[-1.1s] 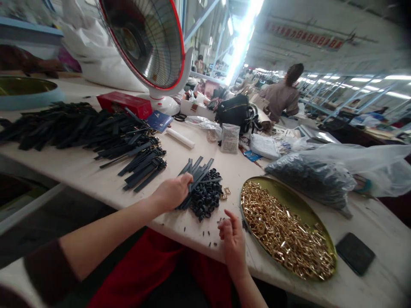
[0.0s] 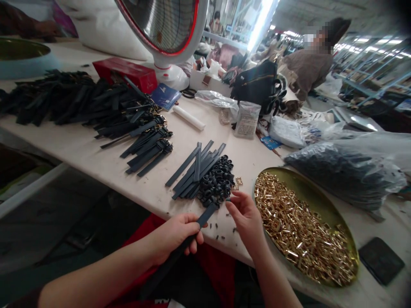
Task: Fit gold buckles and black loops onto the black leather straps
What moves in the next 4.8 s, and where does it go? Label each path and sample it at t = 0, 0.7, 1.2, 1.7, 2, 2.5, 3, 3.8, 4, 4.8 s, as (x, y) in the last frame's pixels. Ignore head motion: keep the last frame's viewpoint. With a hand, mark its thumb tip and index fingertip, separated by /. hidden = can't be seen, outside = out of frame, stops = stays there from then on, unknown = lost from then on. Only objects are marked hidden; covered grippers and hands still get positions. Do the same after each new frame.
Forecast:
black leather strap: (186, 244) (194, 253) (199, 234) (212, 209) (206, 225) (202, 255) (202, 266) (204, 243) (203, 243) (204, 214)
gold buckle: (236, 187) (236, 187) (236, 187) (234, 192) (219, 235) (224, 252) (209, 261) (208, 242) (207, 239) hidden
small black loop: (229, 199) (211, 243) hidden hidden hidden hidden hidden hidden hidden hidden
left hand: (203, 228)/(204, 231) (201, 252)/(196, 268) (204, 235)/(199, 246) (214, 213)/(211, 222) (217, 231)/(215, 233) (205, 260)/(203, 268) (205, 276)/(205, 285) (209, 244)/(206, 258) (211, 245)/(206, 255) (213, 214)/(209, 224)
right hand: (228, 202)/(229, 196) (214, 244)/(215, 236) (227, 222)/(226, 211) (235, 192)/(236, 197) (222, 232)/(217, 238) (231, 255)/(227, 254) (215, 261)/(210, 257) (215, 240)/(212, 244) (212, 246)/(213, 249) (233, 193)/(233, 197)

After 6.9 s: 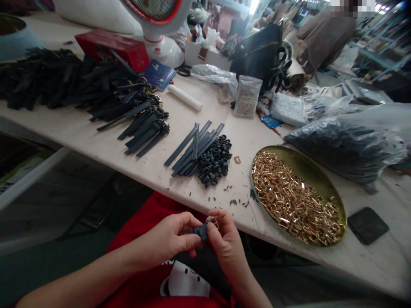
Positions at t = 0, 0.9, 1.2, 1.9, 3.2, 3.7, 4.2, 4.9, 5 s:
black leather strap: (196, 232) (189, 263) (188, 268) (186, 230) hidden hidden hidden hidden hidden
black leather strap: (196, 142) (196, 142) (196, 142) (196, 142) (190, 187) (183, 237) (185, 208) (184, 199) (182, 201)
gold buckle: (214, 222) (197, 259) hidden hidden hidden hidden hidden hidden hidden
small black loop: (204, 232) (193, 262) (193, 268) (191, 230) hidden hidden hidden hidden hidden
left hand: (205, 240)/(203, 237) (195, 273)/(193, 264) (189, 278)/(191, 270) (183, 224)/(184, 230) (197, 183)/(208, 170) (194, 238)/(205, 217) (187, 216)/(192, 210) (192, 197)/(191, 191) (192, 198)/(194, 187)
right hand: (208, 222)/(211, 218) (196, 263)/(200, 265) (199, 270)/(196, 271) (192, 233)/(192, 214) (236, 157)/(233, 156) (227, 183)/(226, 177) (225, 177)/(226, 178) (221, 183)/(216, 185) (220, 185)/(218, 183)

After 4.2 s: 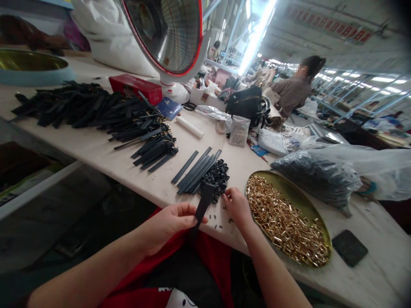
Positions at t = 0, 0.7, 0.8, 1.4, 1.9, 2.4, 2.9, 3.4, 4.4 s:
black leather strap: (198, 218) (194, 210) (192, 213) (196, 223) (198, 237) (199, 242) (214, 215) (214, 210) (181, 212)
gold buckle: (235, 211) (235, 211) (235, 211) (235, 211) (235, 211) (235, 211) (235, 211) (234, 208) (193, 220)
small black loop: hidden (222, 203) (222, 202) (218, 216) (214, 227) (204, 240) hidden hidden hidden
left hand: (202, 223)/(204, 219) (202, 209)/(200, 205) (202, 211)/(202, 202) (203, 223)/(201, 231) (199, 238)/(195, 248) (200, 242)/(194, 257) (217, 215)/(218, 214) (216, 207)/(213, 218) (192, 217)/(194, 218)
right hand: (226, 195)/(226, 197) (225, 200)/(220, 201) (224, 201)/(221, 200) (221, 215)/(220, 209) (216, 232)/(216, 221) (208, 241)/(206, 231) (227, 220)/(229, 207) (236, 208)/(236, 208) (190, 223)/(196, 211)

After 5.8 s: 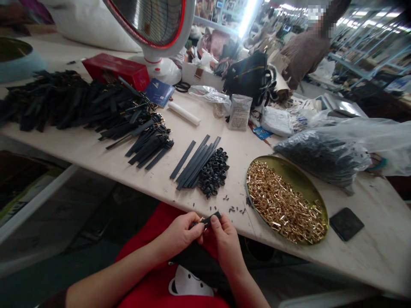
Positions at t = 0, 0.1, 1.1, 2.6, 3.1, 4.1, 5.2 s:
black leather strap: (201, 223) (201, 224) (195, 216) (198, 234) (198, 231) (201, 242) (195, 244)
gold buckle: (204, 222) (204, 224) hidden (198, 232) (211, 226) (216, 240) (213, 239)
small black loop: hidden hidden (216, 194) (206, 242) (207, 231) (204, 248) (200, 250)
left hand: (207, 225)/(202, 235) (206, 227)/(202, 237) (199, 219)/(198, 226) (204, 243)/(206, 231) (207, 234)/(201, 234) (205, 258)/(204, 252) (197, 260)/(199, 255)
right hand: (213, 217)/(209, 220) (212, 221)/(210, 227) (217, 195)/(215, 197) (212, 236)/(207, 238) (210, 228)/(207, 233) (210, 238)/(208, 242) (204, 245)/(204, 243)

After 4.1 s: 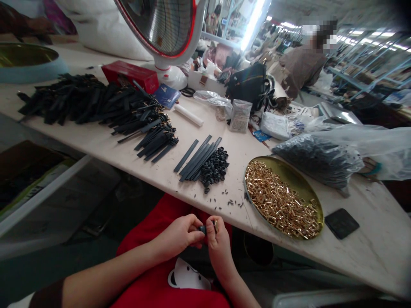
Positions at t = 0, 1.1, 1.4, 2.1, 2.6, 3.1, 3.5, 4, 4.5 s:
black leather strap: (200, 229) (195, 232) (191, 242) (187, 247) (186, 220) (155, 147) (156, 157) stops
black leather strap: (186, 156) (186, 156) (186, 156) (186, 156) (186, 156) (186, 156) (192, 147) (173, 194) (176, 226)
gold buckle: (215, 226) (211, 227) (206, 238) (203, 237) (202, 219) (173, 140) (174, 149) stops
small black loop: (204, 229) (199, 232) (195, 242) (191, 244) (188, 217) hidden hidden hidden hidden
small black loop: hidden hidden hidden (205, 189) (205, 189) (205, 189) (205, 189) (205, 189) (210, 197)
left hand: (204, 236)/(203, 233) (197, 238)/(199, 236) (195, 249)/(196, 251) (192, 251)/(191, 256) (188, 221)/(190, 231) (168, 149)/(168, 146) (191, 149)/(190, 149) (191, 186)/(189, 188) (192, 210)/(194, 215)
right hand: (209, 221)/(207, 225) (204, 229)/(203, 227) (200, 240)/(199, 239) (198, 241)/(195, 241) (191, 220)/(186, 211) (199, 185)/(201, 175) (215, 187)/(213, 183) (209, 192)/(205, 191) (209, 200)/(208, 192)

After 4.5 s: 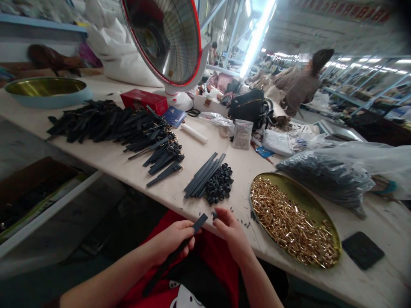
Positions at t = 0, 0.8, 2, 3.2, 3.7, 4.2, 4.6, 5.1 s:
black leather strap: (181, 246) (204, 227) (204, 229) (203, 229) (218, 227) (224, 218) (208, 222) (203, 235)
gold buckle: hidden hidden hidden hidden hidden (249, 213) (223, 227) (206, 232)
left hand: (198, 229)/(199, 235) (207, 226)/(204, 236) (210, 228)/(207, 239) (208, 232)/(207, 240) (221, 227)/(219, 236) (233, 219)/(231, 226) (213, 225)/(213, 234) (210, 239)/(209, 244)
right hand: (215, 219)/(213, 210) (218, 222)/(216, 218) (215, 231)/(216, 234) (240, 231)/(238, 228) (267, 213)/(264, 212) (253, 214)/(252, 207) (224, 229)/(223, 223) (211, 237)/(210, 236)

